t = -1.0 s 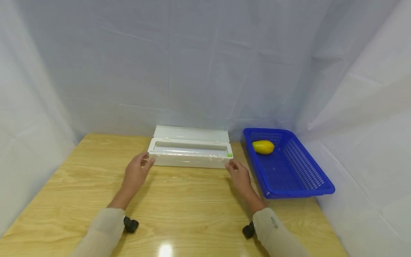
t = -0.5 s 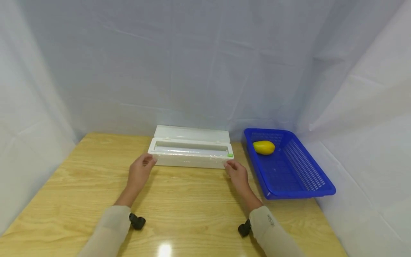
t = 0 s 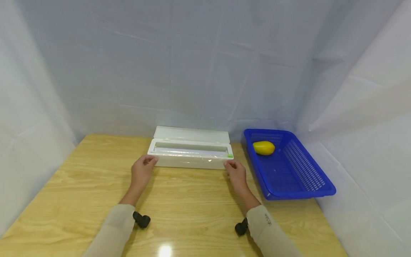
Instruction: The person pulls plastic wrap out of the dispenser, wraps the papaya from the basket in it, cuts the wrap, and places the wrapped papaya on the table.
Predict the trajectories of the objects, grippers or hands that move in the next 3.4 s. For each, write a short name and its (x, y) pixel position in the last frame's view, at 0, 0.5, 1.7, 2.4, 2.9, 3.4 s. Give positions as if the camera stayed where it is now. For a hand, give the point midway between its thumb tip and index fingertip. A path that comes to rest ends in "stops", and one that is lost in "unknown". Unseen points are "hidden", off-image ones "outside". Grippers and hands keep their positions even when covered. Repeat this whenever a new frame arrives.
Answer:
clear plastic wrap sheet: (191, 158) (190, 159) (191, 159) (191, 158) (192, 152) (192, 147)
left hand: (153, 157) (154, 156) (152, 156) (153, 156) (155, 149) (154, 141)
right hand: (220, 161) (219, 161) (219, 163) (220, 161) (221, 152) (221, 146)

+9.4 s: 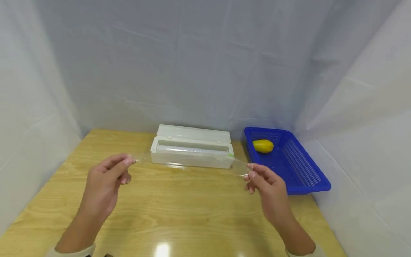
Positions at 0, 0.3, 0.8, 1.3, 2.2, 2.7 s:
clear plastic wrap sheet: (191, 159) (189, 181) (190, 191) (190, 195) stops
left hand: (130, 159) (128, 189) (137, 214) (142, 226) (143, 221) (143, 221)
right hand: (241, 169) (235, 197) (228, 224) (228, 233) (229, 220) (246, 168)

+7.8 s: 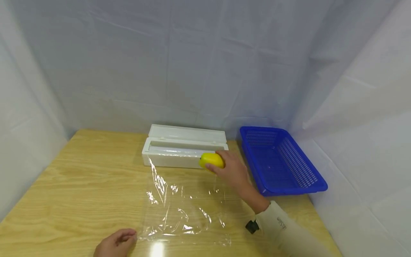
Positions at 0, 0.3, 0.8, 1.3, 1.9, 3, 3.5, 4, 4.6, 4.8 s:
yellow papaya: (213, 161) (201, 172) (188, 186) (186, 190) (186, 192) (188, 193) (188, 193) (188, 193) (188, 188) (189, 185)
clear plastic wrap sheet: (185, 200) (185, 200) (184, 201) (184, 201) (183, 203) (186, 203) (186, 203) (187, 191) (188, 181) (188, 178)
left hand: (136, 229) (136, 229) (136, 230) (136, 229) (135, 230) (138, 233) (139, 229) (139, 210) (145, 181) (145, 172)
right hand: (206, 157) (193, 169) (181, 183) (179, 184) (181, 184) (221, 239) (223, 227) (226, 197) (224, 173) (222, 168)

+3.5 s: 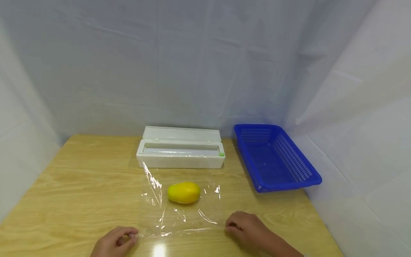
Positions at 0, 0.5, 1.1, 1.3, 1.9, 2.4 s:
yellow papaya: (184, 193) (184, 193) (184, 188) (184, 185) stops
clear plastic wrap sheet: (182, 203) (182, 191) (183, 181) (183, 178) stops
left hand: (136, 232) (134, 212) (139, 183) (139, 174) (144, 158) (146, 164)
right hand: (220, 226) (222, 196) (219, 172) (217, 166) (214, 163) (212, 169)

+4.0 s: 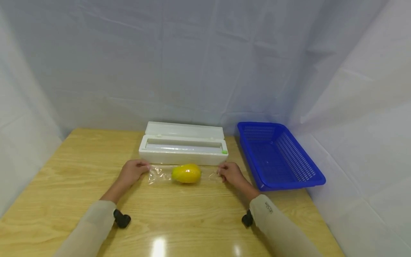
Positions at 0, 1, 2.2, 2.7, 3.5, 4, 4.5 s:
left hand: (147, 165) (173, 172) (179, 167) (179, 165) (180, 165) (189, 151) (215, 149)
right hand: (213, 170) (196, 171) (188, 165) (188, 164) (190, 163) (217, 149) (215, 149)

